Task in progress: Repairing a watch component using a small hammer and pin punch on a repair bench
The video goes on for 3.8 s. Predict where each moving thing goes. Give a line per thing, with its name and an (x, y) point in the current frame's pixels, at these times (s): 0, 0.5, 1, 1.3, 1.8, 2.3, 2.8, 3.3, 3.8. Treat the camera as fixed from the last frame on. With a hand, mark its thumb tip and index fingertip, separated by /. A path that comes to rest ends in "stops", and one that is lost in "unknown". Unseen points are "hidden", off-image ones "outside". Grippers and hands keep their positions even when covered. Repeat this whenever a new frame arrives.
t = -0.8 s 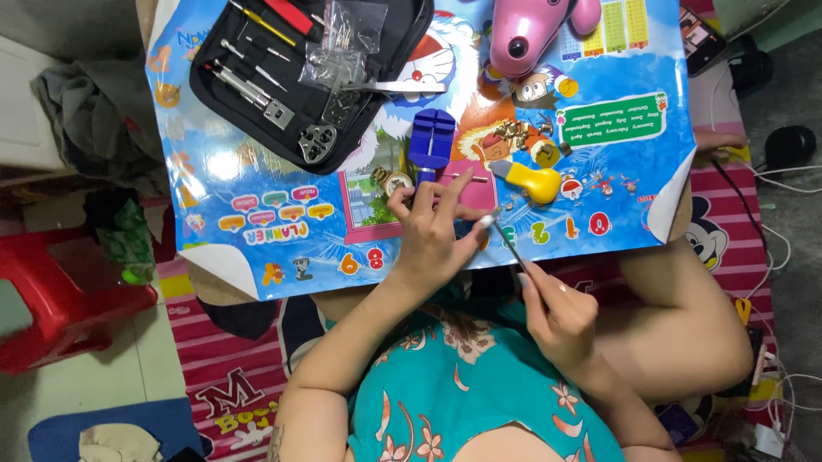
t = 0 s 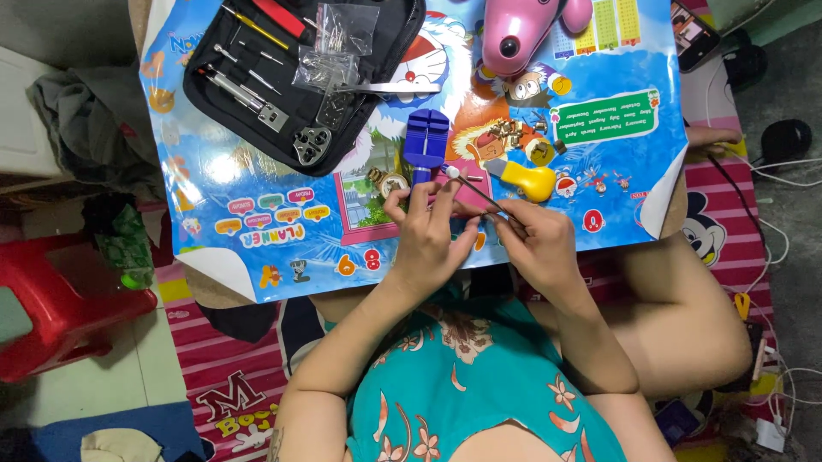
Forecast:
small watchmaker's hammer: (482, 195) (480, 196) (473, 200) (467, 202) (520, 259) (520, 258) (518, 256) (504, 248) (567, 220)
left hand: (472, 218)/(461, 179) (467, 221)/(466, 215) (476, 221)/(474, 212) (481, 217)/(471, 217) (475, 213)/(468, 215) (472, 213)/(466, 216) (473, 214)/(465, 217) (473, 217)/(466, 215) (487, 211)/(480, 202)
right hand: (496, 213)/(484, 206) (495, 214)/(484, 208) (489, 216)/(481, 209) (489, 215)/(479, 210) (539, 272)/(533, 260) (535, 291)/(536, 268) (530, 284)/(531, 264) (520, 270)/(515, 258) (571, 261)/(565, 249)

